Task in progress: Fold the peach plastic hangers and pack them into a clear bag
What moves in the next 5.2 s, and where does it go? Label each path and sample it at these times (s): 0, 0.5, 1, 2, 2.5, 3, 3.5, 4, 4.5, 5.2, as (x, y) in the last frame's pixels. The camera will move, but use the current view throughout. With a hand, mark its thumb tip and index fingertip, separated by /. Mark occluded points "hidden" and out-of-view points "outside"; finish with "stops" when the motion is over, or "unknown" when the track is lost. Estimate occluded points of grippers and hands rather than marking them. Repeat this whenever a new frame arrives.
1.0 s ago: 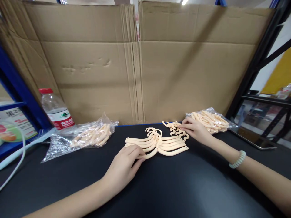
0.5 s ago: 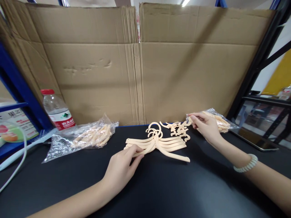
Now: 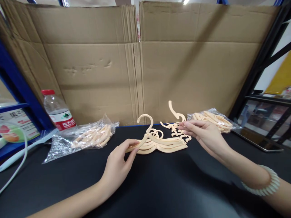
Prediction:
peach plastic hanger: (148, 134) (147, 134) (145, 135) (147, 136) (141, 128) (147, 135) (157, 158) (157, 160) (156, 161) (154, 157)
peach plastic hanger: (156, 148) (156, 148) (156, 148) (156, 148) (156, 148) (156, 148) (156, 148) (155, 148) (151, 140) (152, 139)
peach plastic hanger: (156, 144) (156, 144) (156, 144) (156, 144) (156, 144) (156, 144) (156, 144) (154, 145) (150, 135) (153, 136)
peach plastic hanger: (156, 141) (156, 141) (156, 141) (156, 141) (156, 141) (156, 141) (156, 141) (154, 142) (150, 133) (152, 134)
peach plastic hanger: (155, 139) (155, 139) (155, 139) (155, 139) (155, 139) (155, 139) (155, 139) (153, 139) (150, 131) (151, 132)
small peach hook clip: (177, 114) (183, 117) (184, 124) (182, 125) (187, 122) (191, 140) (204, 158) (199, 154) (194, 151) (194, 151)
left hand: (137, 148)/(139, 145) (137, 147)/(138, 144) (137, 148)/(138, 144) (137, 148)/(138, 144) (135, 144)/(136, 142) (137, 150)/(139, 146) (141, 175)/(141, 175) (141, 176)/(141, 175) (140, 176)/(140, 175) (134, 149)/(135, 149)
right hand: (185, 123)/(182, 123) (181, 130)/(183, 130) (180, 133)/(182, 136) (177, 134)/(182, 135) (180, 129)/(181, 129) (195, 140)/(194, 138) (205, 157)/(204, 156) (164, 152)/(156, 137) (158, 141)/(151, 131) (187, 129)/(184, 129)

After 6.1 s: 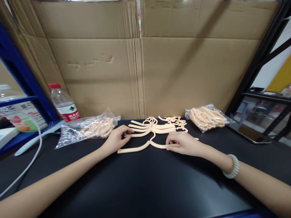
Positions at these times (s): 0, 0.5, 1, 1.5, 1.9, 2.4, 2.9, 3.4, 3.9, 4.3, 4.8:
peach plastic hanger: (151, 130) (151, 130) (151, 130) (151, 130) (151, 130) (151, 130) (151, 130) (151, 123) (149, 120) stops
small peach hook clip: hidden (184, 129) (184, 129) (186, 122) (188, 119) (181, 113) (185, 110) (185, 111) (184, 121) stops
left hand: (132, 135)/(133, 134) (132, 135)/(134, 133) (133, 137)/(135, 134) (133, 137)/(135, 136) (133, 136)/(135, 136) (133, 136)/(135, 136) (133, 134)/(133, 134) (133, 131)/(128, 132) (132, 131)/(127, 131) stops
right hand: (166, 149)/(168, 148) (185, 124)/(191, 128) (182, 132)/(189, 134) (188, 123)/(191, 128) (194, 116)/(196, 114) (187, 120)/(187, 119) (184, 119)/(187, 120) (180, 123)/(185, 123) (176, 128)/(180, 128) (178, 129)/(181, 127) (178, 130)/(180, 128)

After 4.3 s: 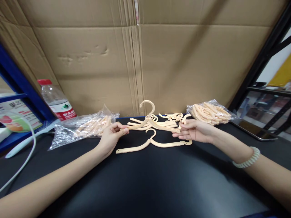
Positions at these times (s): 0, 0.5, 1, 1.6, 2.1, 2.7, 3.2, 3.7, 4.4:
peach plastic hanger: (148, 119) (148, 120) (149, 121) (147, 116) (148, 115) (156, 136) (149, 145) stops
small peach hook clip: (185, 119) (184, 119) (183, 119) (186, 114) (190, 112) (197, 126) (192, 143) (190, 146) (190, 143)
left hand: (131, 130)/(124, 130) (131, 130)/(124, 130) (130, 131)/(124, 131) (131, 130)/(125, 130) (133, 130)/(124, 133) (132, 151)/(122, 152) (121, 156)/(122, 161) (142, 161)/(146, 152) (139, 151)/(151, 144)
right hand: (180, 127)/(184, 125) (180, 128)/(182, 126) (177, 127)/(181, 126) (177, 123)/(182, 121) (185, 115)/(186, 115) (197, 125)/(199, 124) (193, 144)/(194, 140) (187, 141)/(181, 138) (192, 147)/(185, 143)

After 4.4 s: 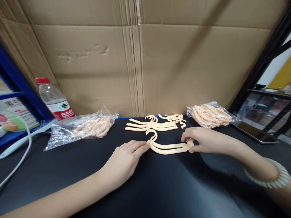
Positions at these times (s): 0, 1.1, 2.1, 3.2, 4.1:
left hand: (138, 153)/(151, 146) (141, 150)/(148, 147) (135, 137)/(138, 135) (127, 132)/(131, 128) (128, 129)/(127, 128)
right hand: (192, 149)/(185, 145) (184, 151)/(178, 139) (183, 122)/(182, 124) (182, 124)/(179, 126) (190, 109)/(187, 109)

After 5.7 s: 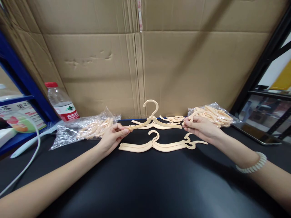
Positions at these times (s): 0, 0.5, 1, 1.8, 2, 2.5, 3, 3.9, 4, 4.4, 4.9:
peach plastic hanger: (152, 117) (152, 120) (151, 117) (151, 117) (151, 117) (152, 119) (152, 120) (152, 117) (152, 118) (150, 113) (161, 147)
small peach hook clip: (192, 117) (188, 120) (191, 117) (191, 116) (190, 117) (188, 119) (188, 119) (192, 115) (192, 115) (194, 114) (201, 129)
left hand: (130, 130)/(123, 131) (130, 131)/(124, 132) (130, 131)/(124, 133) (130, 130)/(123, 131) (129, 131)/(123, 132) (130, 131)/(124, 132) (130, 131)/(124, 132) (131, 131)/(125, 133) (131, 132)/(125, 133) (131, 130)/(124, 133) (130, 152)/(125, 152)
right hand: (184, 122)/(187, 122) (180, 125)/(184, 126) (182, 124)/(187, 123) (183, 122)/(186, 122) (183, 121)/(186, 123) (181, 123)/(186, 125) (182, 125)/(186, 125) (181, 121)/(187, 121) (181, 120)/(187, 121) (187, 114)/(189, 116) (200, 127)/(203, 127)

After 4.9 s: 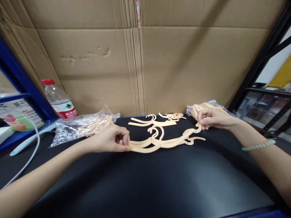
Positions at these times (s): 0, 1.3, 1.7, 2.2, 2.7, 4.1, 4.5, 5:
peach plastic hanger: (152, 142) (152, 142) (153, 136) stops
peach plastic hanger: (160, 143) (155, 143) (155, 140) stops
small peach hook clip: (185, 134) (185, 134) (184, 128) stops
small peach hook clip: (193, 140) (193, 140) (191, 132) (190, 130) stops
small peach hook clip: (199, 125) (200, 141) (197, 138) (197, 138) (195, 138) stops
small peach hook clip: hidden hidden hidden hidden (180, 115) (180, 115) (179, 115) (183, 110)
left hand: (129, 149)/(124, 149) (157, 176)/(154, 145) (149, 153)/(146, 134) (142, 147)/(149, 139) (142, 147)/(150, 139) (134, 129)/(136, 123) (132, 129)/(137, 123) (132, 127)/(135, 125)
right hand: (198, 124)/(200, 124) (163, 153)/(163, 134) (164, 146)/(161, 136) (163, 148)/(163, 139) (163, 148)/(162, 138) (187, 119)/(180, 119) (187, 123)/(174, 121) (186, 114)/(179, 110)

